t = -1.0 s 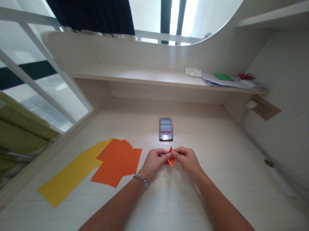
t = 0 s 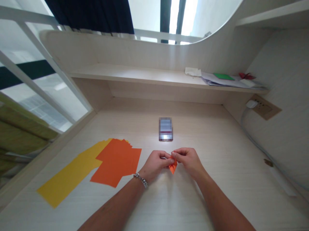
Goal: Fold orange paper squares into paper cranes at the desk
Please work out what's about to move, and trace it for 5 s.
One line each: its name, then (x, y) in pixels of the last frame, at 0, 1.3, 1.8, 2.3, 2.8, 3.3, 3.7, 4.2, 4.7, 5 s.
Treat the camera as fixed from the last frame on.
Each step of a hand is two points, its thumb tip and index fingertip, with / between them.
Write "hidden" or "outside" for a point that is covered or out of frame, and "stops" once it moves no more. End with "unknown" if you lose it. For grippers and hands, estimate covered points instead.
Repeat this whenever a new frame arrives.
folded orange origami paper: (172, 164) (173, 166) (173, 160) (171, 153) (172, 153) (172, 152) (173, 152) (174, 151) stops
left hand: (175, 160)/(174, 163) (175, 164)/(175, 166) (174, 157)/(175, 159) (170, 153)/(171, 149) (171, 152)/(172, 147) (172, 154)/(173, 148) (173, 156)/(172, 148) stops
right hand: (172, 155)/(171, 155) (173, 154)/(173, 157) (174, 151)/(172, 153) (173, 152)/(172, 153) (173, 152)/(173, 152) (173, 150)/(173, 151) (173, 151)/(173, 151) (175, 149)/(175, 149) (177, 148)/(177, 148) (177, 147)/(178, 147)

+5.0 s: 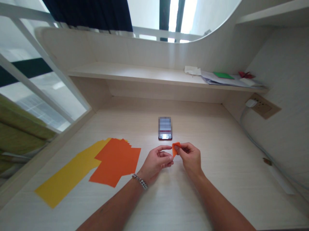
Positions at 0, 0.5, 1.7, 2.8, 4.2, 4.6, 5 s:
folded orange origami paper: (175, 150) (175, 150) (170, 156) (173, 152) (173, 154) stops
left hand: (174, 157)/(172, 149) (174, 157)/(172, 150) (169, 154)/(169, 152) (174, 157)/(172, 158) (170, 153)/(170, 156) stops
right hand: (177, 147)/(177, 147) (176, 147)/(177, 147) (171, 154)/(170, 152) (174, 152)/(177, 148) (175, 148)/(172, 152) (174, 149)/(172, 154) (172, 151)/(171, 154)

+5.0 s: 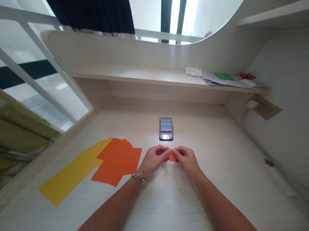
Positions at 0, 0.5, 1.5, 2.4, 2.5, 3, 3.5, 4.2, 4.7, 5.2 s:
folded orange origami paper: (172, 155) (171, 151) (170, 148) (171, 147) (171, 147) (172, 150) (171, 154) (170, 147) (171, 150) (170, 150)
left hand: (170, 152)/(169, 156) (171, 153)/(169, 149) (169, 150)/(169, 144) (170, 152)/(169, 144) (170, 152)/(170, 145) (169, 153)/(170, 152) (170, 154)/(165, 150) (171, 154)/(172, 150) (169, 152)/(169, 149) (169, 152)/(168, 148)
right hand: (172, 151)/(172, 154) (173, 150)/(172, 149) (174, 150)/(173, 143) (174, 150)/(173, 144) (174, 150)/(174, 144) (176, 149)/(174, 151) (172, 152)/(177, 152) (172, 150)/(168, 147) (173, 149)/(171, 146) (173, 150)/(174, 146)

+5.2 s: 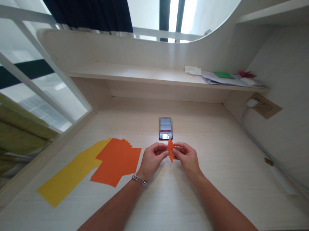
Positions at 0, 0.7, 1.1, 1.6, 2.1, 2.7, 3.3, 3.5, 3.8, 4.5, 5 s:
folded orange origami paper: (170, 150) (170, 153) (170, 153) (168, 152) (168, 152) (169, 152) (171, 156) stops
left hand: (169, 152)/(168, 148) (169, 153)/(166, 150) (171, 152)/(165, 147) (170, 150)/(169, 151) (169, 152)/(167, 150) (170, 152)/(169, 149) (171, 155)/(171, 153) (170, 156)/(171, 154) (170, 157)/(171, 155) (169, 157)/(172, 155) (171, 155)/(170, 152)
right hand: (174, 150)/(174, 145) (171, 153)/(175, 152) (172, 151)/(177, 146) (169, 155)/(172, 148) (173, 151)/(174, 150) (173, 153)/(172, 149) (172, 155)/(172, 152) stops

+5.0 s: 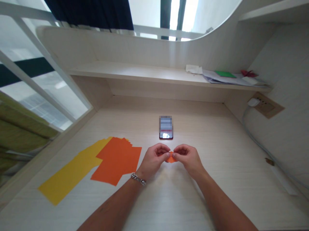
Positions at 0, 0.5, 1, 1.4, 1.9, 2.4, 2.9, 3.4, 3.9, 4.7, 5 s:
folded orange origami paper: (171, 157) (170, 158) (170, 158) (170, 153) (169, 144) (170, 155) (171, 157) stops
right hand: (172, 155)/(174, 152) (173, 155)/(175, 152) (172, 157)/(173, 150) (178, 148)/(176, 146) (172, 149)/(170, 146) (173, 153)/(170, 153) (172, 155)/(170, 153) (173, 154)/(172, 153) (173, 154)/(172, 153) stops

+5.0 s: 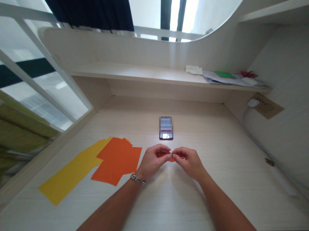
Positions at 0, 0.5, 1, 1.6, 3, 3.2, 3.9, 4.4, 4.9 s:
left hand: (171, 156)/(171, 152) (171, 156)/(169, 153) (171, 156)/(169, 152) (170, 154)/(168, 151) (169, 150)/(168, 144) (173, 156)/(170, 150) (171, 154)/(170, 149) (170, 154)/(171, 150) (171, 156)/(172, 154)
right hand: (175, 156)/(171, 156) (173, 156)/(172, 154) (174, 156)/(175, 154) (174, 155)/(175, 149) (172, 154)/(172, 157) (174, 151)/(173, 153) (173, 152)/(173, 147) (174, 153)/(172, 151) (172, 157)/(171, 154)

